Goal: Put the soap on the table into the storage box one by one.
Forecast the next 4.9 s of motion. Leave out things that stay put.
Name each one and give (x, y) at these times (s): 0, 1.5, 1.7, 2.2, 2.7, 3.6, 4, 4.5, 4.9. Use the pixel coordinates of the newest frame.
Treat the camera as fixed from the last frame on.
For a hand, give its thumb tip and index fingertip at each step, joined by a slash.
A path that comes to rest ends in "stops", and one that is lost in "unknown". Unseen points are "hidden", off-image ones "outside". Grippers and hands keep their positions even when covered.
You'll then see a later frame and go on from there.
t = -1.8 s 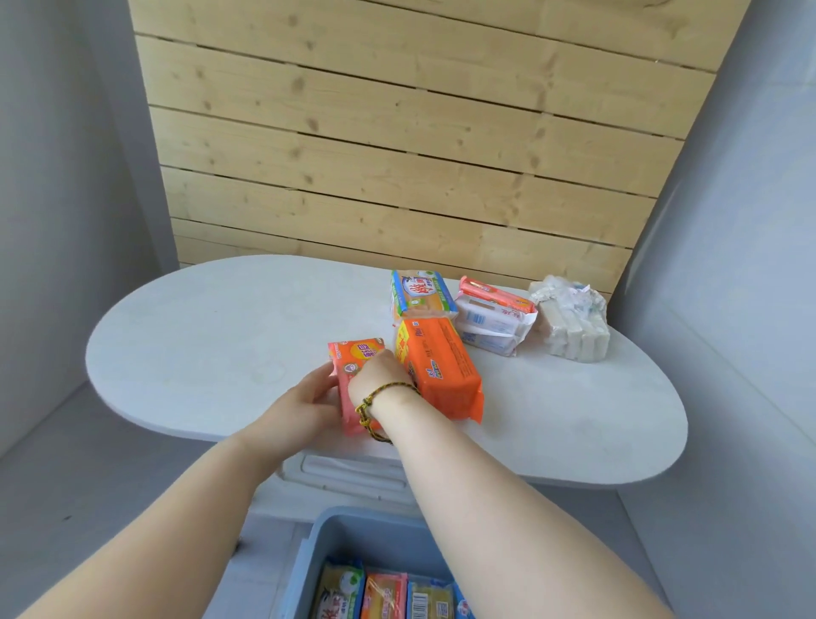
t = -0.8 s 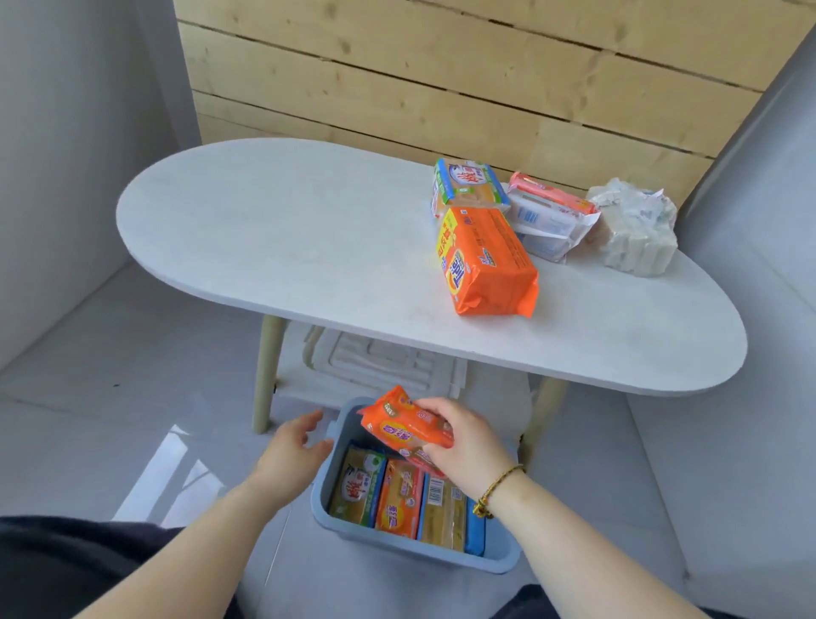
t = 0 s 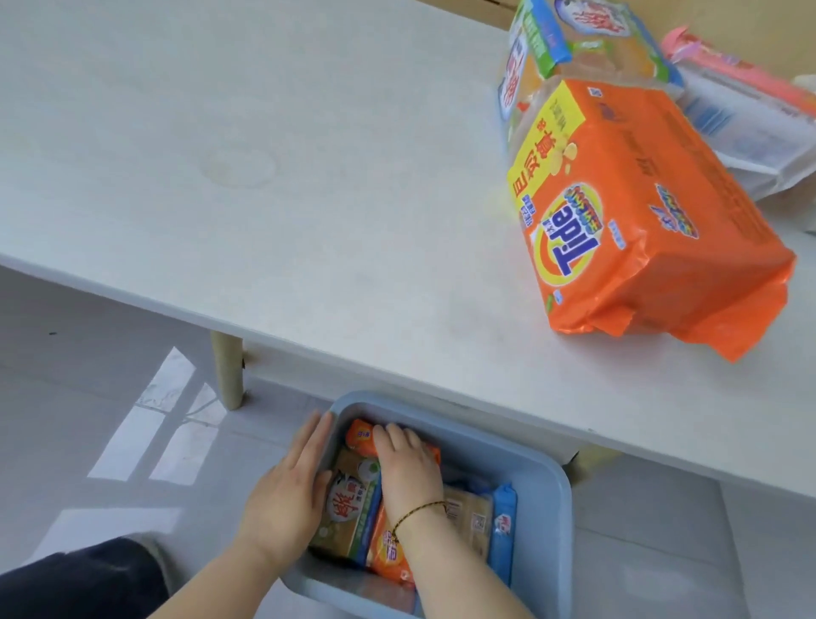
pink and orange soap pack: (746, 74) (746, 74) (746, 74) (746, 74) (746, 74) outside hidden (489, 490) (462, 469)
left hand: (326, 461)/(322, 403) (333, 456)/(328, 398) (360, 477)/(362, 413) (529, 330)/(505, 279) (485, 226)/(448, 236) (436, 219)/(451, 197) (357, 556)/(383, 471) (325, 504)/(315, 437) (342, 498)/(324, 436)
right hand: (382, 457)/(372, 419) (416, 506)/(389, 435) (447, 512)/(422, 439) (791, 489)/(752, 442) (781, 50)/(797, 17) outside unknown

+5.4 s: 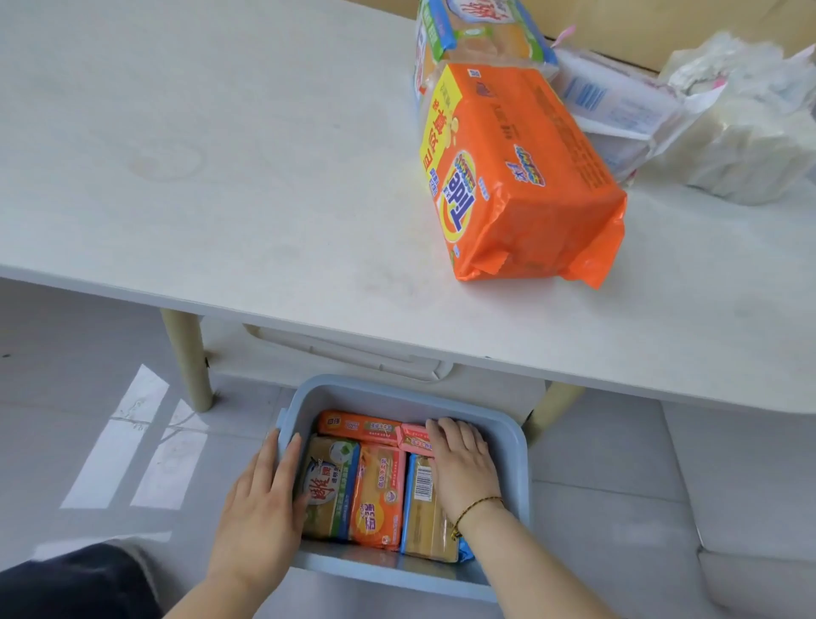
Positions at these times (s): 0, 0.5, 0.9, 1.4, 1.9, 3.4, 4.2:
pink and orange soap pack: (423, 440) (442, 441) (441, 444) (437, 472) (450, 486) stops
white and pink soap pack: (625, 112) (625, 112) (625, 112) (625, 112) (625, 112) outside (379, 446)
left hand: (312, 475)/(292, 419) (315, 476)/(290, 419) (317, 474)/(292, 417) (336, 468)/(329, 398) (190, 495)/(229, 226) (234, 405)/(232, 270) (309, 474)/(279, 421)
right hand: (435, 455)/(430, 405) (416, 485)/(435, 434) (404, 491)/(431, 441) (424, 484)/(425, 436) (525, 114)/(602, 48) (810, 332)/(815, 223) (396, 439)/(385, 416)

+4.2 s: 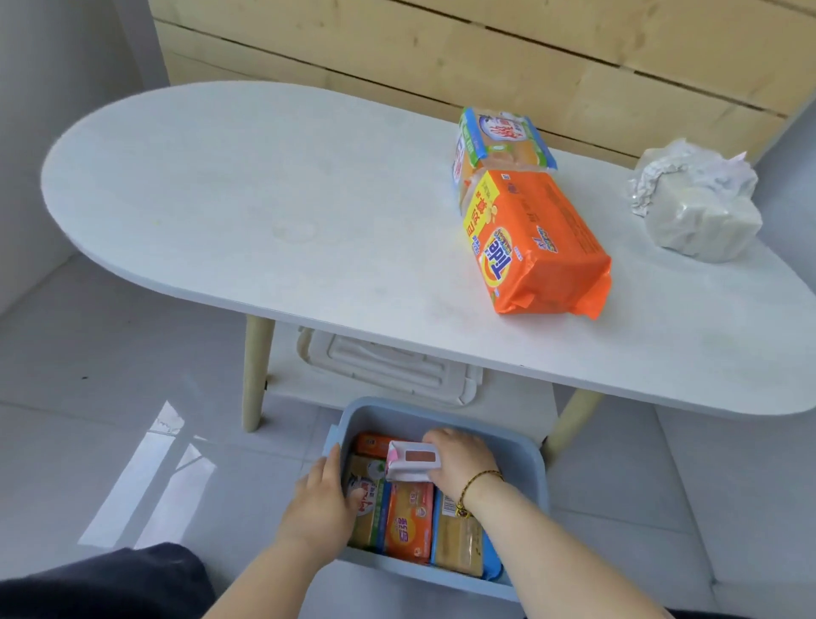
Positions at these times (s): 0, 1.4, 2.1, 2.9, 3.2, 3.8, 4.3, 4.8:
white and pink soap pack: (414, 461) (397, 441) stops
large orange Tide soap pack: (535, 244) (535, 244) (527, 239) (527, 274) (552, 398) (443, 489) (382, 490) (363, 493)
left hand: (358, 479)/(332, 434) (375, 453)/(362, 396) (368, 421)/(324, 298) (363, 399)/(313, 327) (360, 431)/(327, 360) (349, 490)/(317, 449) (343, 488)/(317, 459) (347, 489)/(314, 455)
right hand: (429, 454)/(419, 434) (429, 453)/(409, 389) (494, 218)/(596, 154) (514, 269)/(580, 195) (528, 417)/(605, 288) (426, 496)/(465, 429) (369, 487)/(412, 444) (358, 485)/(377, 480)

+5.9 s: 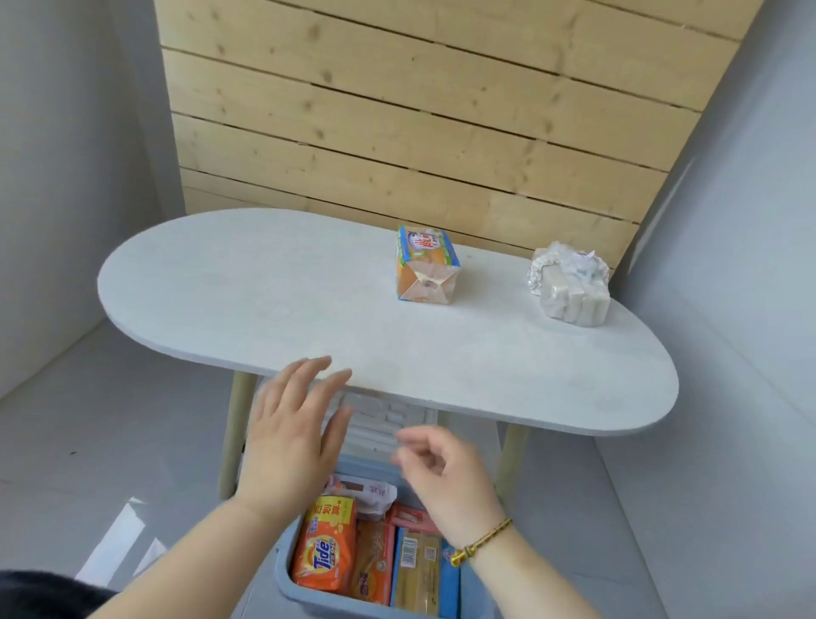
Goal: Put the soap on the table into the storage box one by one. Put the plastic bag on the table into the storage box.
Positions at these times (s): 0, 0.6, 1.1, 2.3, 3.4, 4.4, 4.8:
blue-edged yellow soap multipack: (426, 264) (420, 263) (422, 273) (391, 491) (374, 554) (371, 546) (371, 546)
left hand: (355, 395)/(342, 380) (317, 347)/(320, 331) (318, 342)/(311, 367) (309, 481)/(296, 446) (332, 585)/(312, 502) (400, 466)/(399, 444) (427, 344)/(420, 309)
right hand: (392, 449)/(382, 444) (384, 247)/(444, 224) (399, 265)/(440, 247) (381, 529)/(408, 427) (352, 546)/(383, 507) (457, 442)/(451, 437) (552, 317)/(586, 288)

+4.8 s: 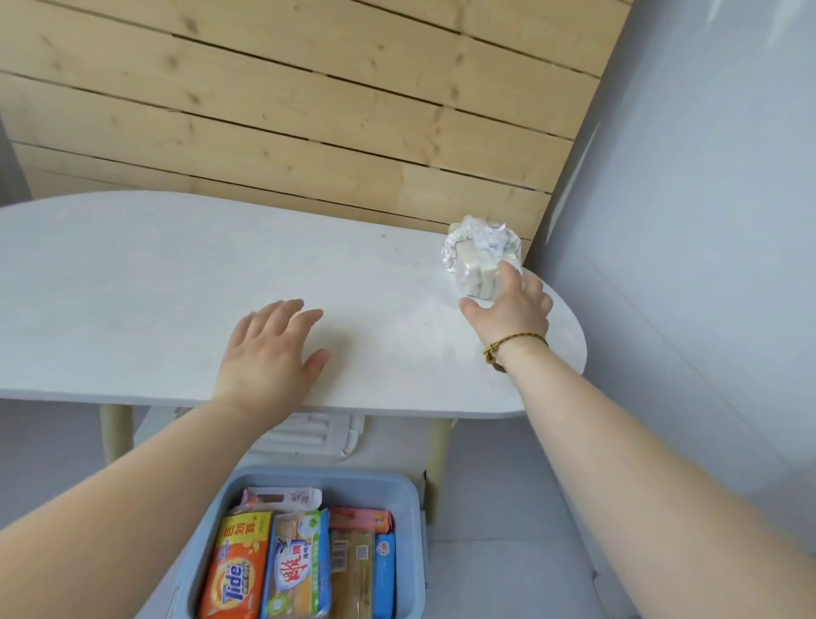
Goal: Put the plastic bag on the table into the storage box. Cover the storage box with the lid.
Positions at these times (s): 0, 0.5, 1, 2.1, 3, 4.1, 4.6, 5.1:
plastic bag of white bars: (482, 258) (475, 256) (458, 280) (377, 508) (370, 534) (369, 570) stops
white storage box lid: (300, 434) (300, 434) (300, 434) (300, 434) (300, 434) (300, 434) (254, 432) (265, 429)
left hand: (324, 340)/(315, 300) (340, 334)/(327, 297) (339, 334)/(322, 299) (235, 544)/(221, 505) (256, 590)/(234, 538) (218, 553)/(197, 514) (199, 567)/(189, 522) (200, 566)/(184, 522)
right hand: (462, 297)/(496, 263) (440, 260)/(490, 220) (432, 285)/(460, 245) (355, 555)/(362, 452) (329, 554)/(378, 498) (343, 469)/(355, 449) (337, 453)/(334, 441) (354, 470)/(341, 455)

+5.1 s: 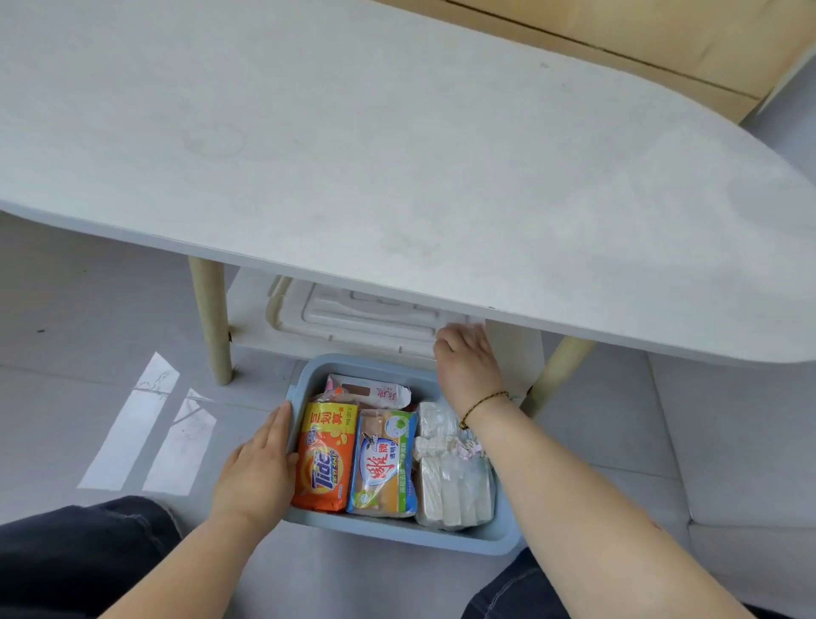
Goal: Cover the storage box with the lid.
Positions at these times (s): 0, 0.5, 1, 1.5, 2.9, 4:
white storage box lid: (376, 318) (391, 452) (384, 565) (411, 482) (411, 455) (414, 457)
left hand: (297, 439)/(280, 393) (248, 465)/(250, 404) (200, 508)/(189, 491) (295, 430)/(268, 364) (429, 493)/(394, 403) (393, 471)/(361, 393)
right hand: (458, 375)/(445, 356) (517, 508)/(503, 481) (551, 471)/(570, 420) (531, 445)/(527, 428) (502, 448)/(529, 462) (419, 429)/(448, 385)

